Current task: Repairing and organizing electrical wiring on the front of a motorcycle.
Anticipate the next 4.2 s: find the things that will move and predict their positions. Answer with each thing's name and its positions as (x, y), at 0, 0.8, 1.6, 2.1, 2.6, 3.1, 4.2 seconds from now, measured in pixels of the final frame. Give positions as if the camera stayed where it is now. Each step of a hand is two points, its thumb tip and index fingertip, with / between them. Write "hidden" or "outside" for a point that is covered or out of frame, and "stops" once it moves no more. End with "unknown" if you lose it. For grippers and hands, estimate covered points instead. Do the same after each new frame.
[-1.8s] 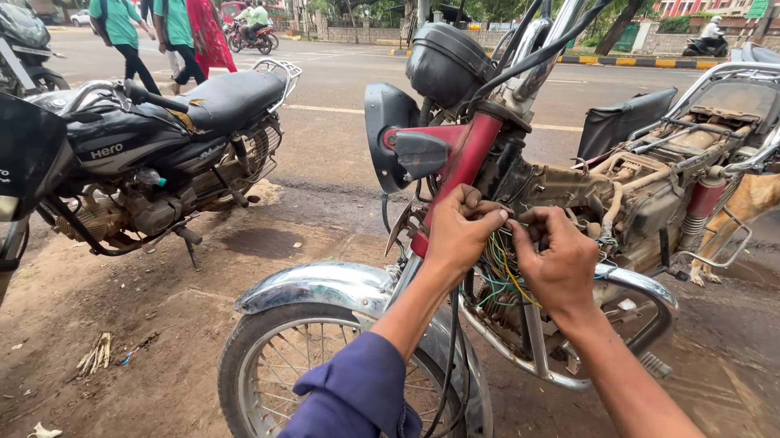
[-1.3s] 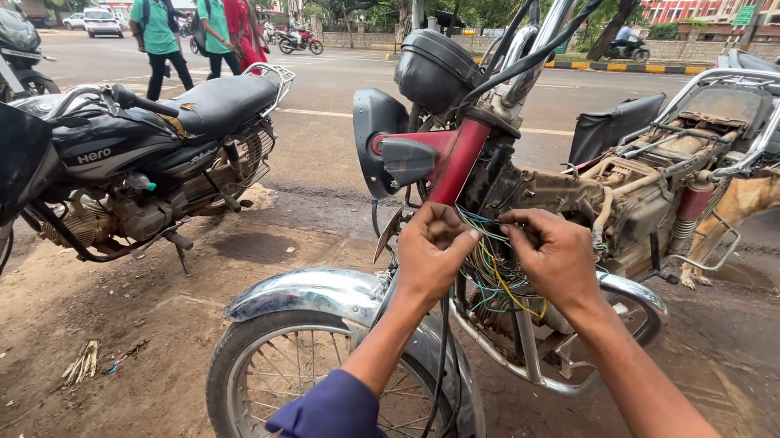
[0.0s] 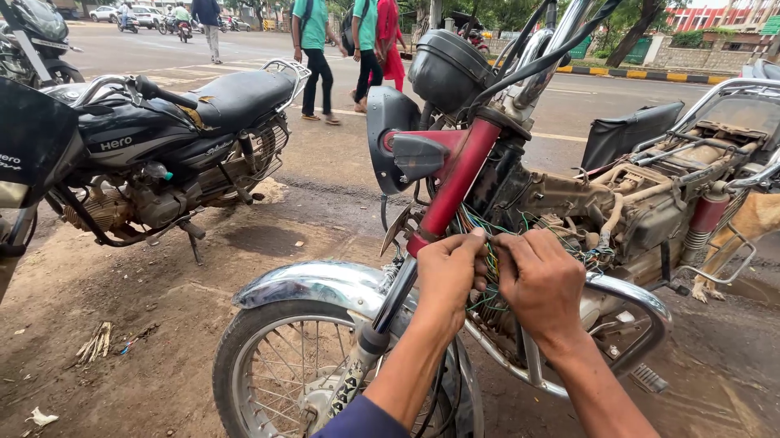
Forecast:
bundle of multicolored wires: (494, 255) (503, 253) (512, 251) (534, 271) (550, 272) (561, 259) (574, 257)
left hand: (477, 232)/(485, 241) (481, 236)/(492, 237) (479, 235)/(490, 240) (480, 235)/(483, 240) (485, 230)/(494, 230) (534, 245)/(499, 212) (556, 221)/(559, 213)
right hand: (501, 244)/(500, 238) (498, 259)/(502, 249) (505, 275)/(504, 260) (642, 352)/(647, 339) (601, 305)/(606, 285) (640, 253)/(637, 245) (647, 219)/(642, 215)

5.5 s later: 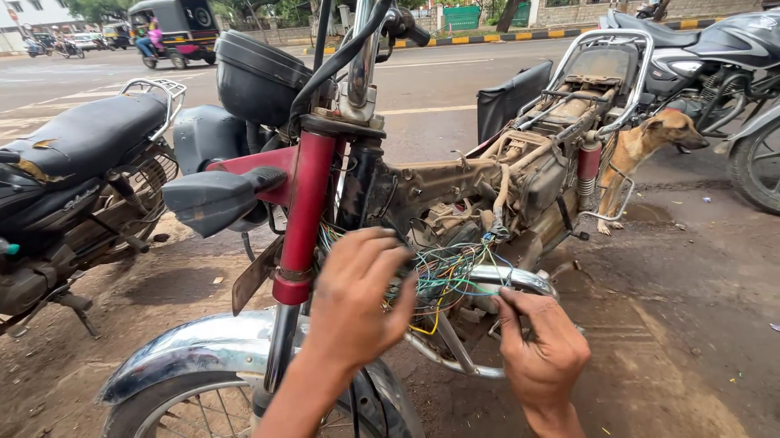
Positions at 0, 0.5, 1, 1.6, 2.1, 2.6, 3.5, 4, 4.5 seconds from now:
bundle of multicolored wires: (441, 275) (395, 277) (403, 270) (399, 273) (389, 280) (394, 280) (402, 281) stops
left hand: (417, 279)/(411, 254) (482, 295)/(491, 290) (480, 306)/(487, 300) (481, 304)/(475, 299) (419, 412)/(426, 362) outside outside outside outside
right hand: (497, 301)/(505, 291) (514, 313)/(515, 290) (505, 300)/(494, 310) (461, 354)/(465, 339) outside (467, 407)/(467, 413) outside outside outside

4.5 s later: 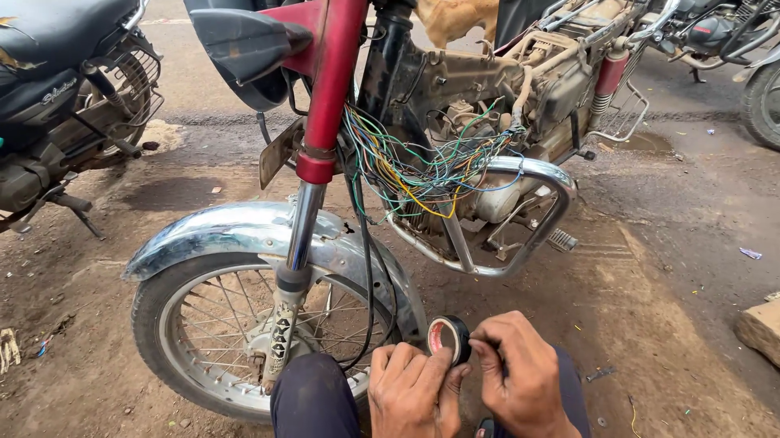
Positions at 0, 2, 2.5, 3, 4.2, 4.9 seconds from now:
bundle of multicolored wires: (424, 165) (424, 165) (424, 165) (424, 165) (467, 171) (465, 174)
short strip of black tape: hidden hidden hidden (530, 111) hidden (508, 113)

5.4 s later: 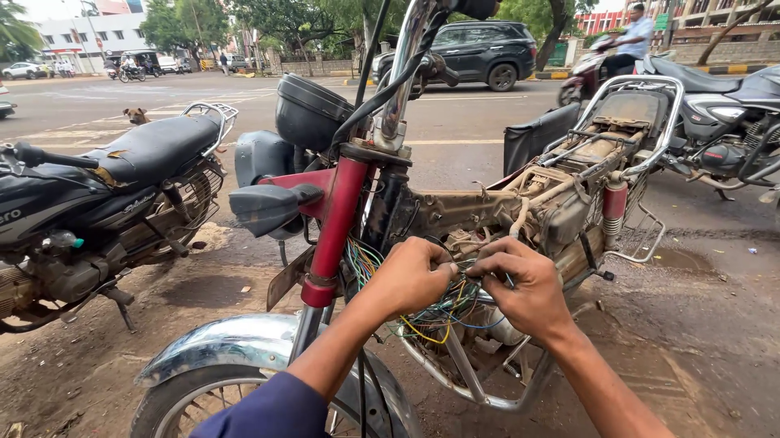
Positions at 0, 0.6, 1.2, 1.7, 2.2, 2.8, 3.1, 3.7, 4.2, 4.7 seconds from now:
left hand: (452, 266)/(448, 269) (462, 271)/(453, 256) (460, 263)/(453, 258) (467, 262)/(446, 222) (461, 266)/(453, 206) (457, 260)/(456, 217) (464, 268)/(472, 254) (466, 263)/(445, 220) (459, 266)/(452, 217) (457, 284)/(452, 291)
right hand: (484, 280)/(472, 270) (480, 271)/(474, 258) (479, 266)/(473, 251) (482, 269)/(475, 257) (481, 263)/(477, 255) (473, 270)/(469, 253) (482, 268)/(476, 253) (480, 275)/(476, 265) (477, 278)/(473, 267) (476, 271)/(479, 237)

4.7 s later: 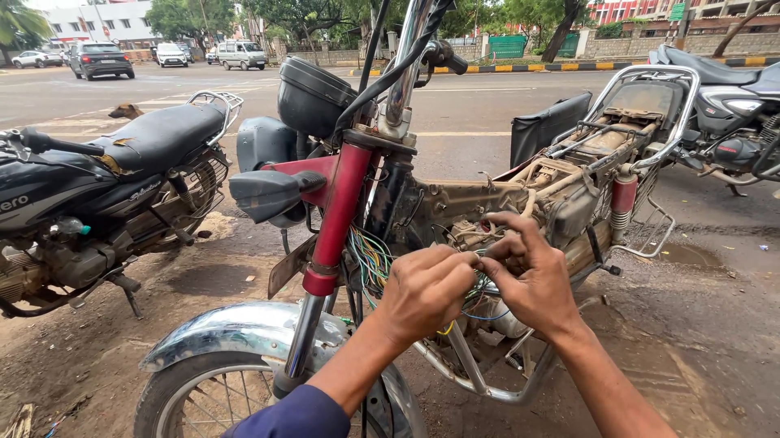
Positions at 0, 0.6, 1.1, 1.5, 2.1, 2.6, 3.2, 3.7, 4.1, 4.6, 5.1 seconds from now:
bundle of multicolored wires: (457, 297) (441, 286) (448, 291) (445, 287) (447, 295) (453, 292) (443, 283) (441, 287) (423, 286) (414, 281) (413, 291)
left hand: (465, 271)/(461, 277) (475, 252)/(469, 253) (469, 258)/(466, 239) (459, 253)/(453, 242) (457, 255)/(452, 249) (454, 254)/(454, 246) (391, 274)/(405, 275) (398, 266)/(402, 259) (384, 280)/(389, 272) (373, 287)/(374, 266) (376, 291)/(381, 276)
right hand: (485, 258)/(489, 223) (482, 257)/(486, 253) (485, 251)/(488, 244) (479, 254)/(481, 246) (476, 257)/(477, 247) (487, 258)/(476, 246) (508, 287)/(508, 273) (472, 273)/(468, 249) (395, 270)/(381, 257) (403, 261)/(411, 267) (403, 284)/(382, 271)

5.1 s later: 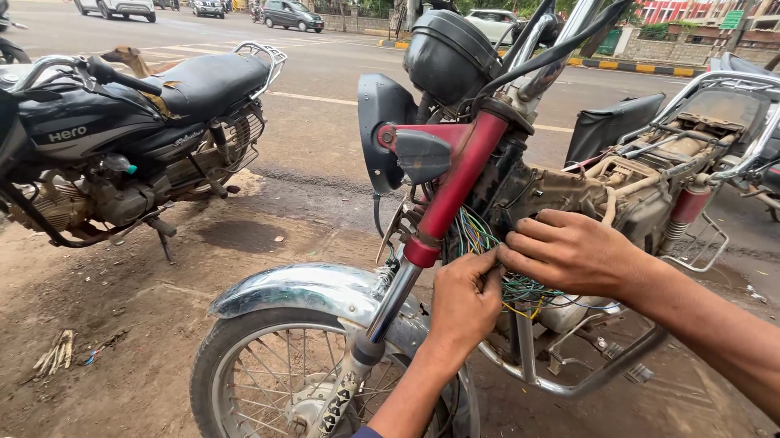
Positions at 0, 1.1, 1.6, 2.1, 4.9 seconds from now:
bundle of multicolored wires: (506, 273) (506, 269) (549, 286) stops
left hand: (497, 266)/(502, 252) (491, 277)/(490, 253) outside outside unknown
right hand: (526, 262)/(507, 247) (509, 288)/(501, 251) (560, 396)/(558, 380) (530, 386)/(531, 383) unknown

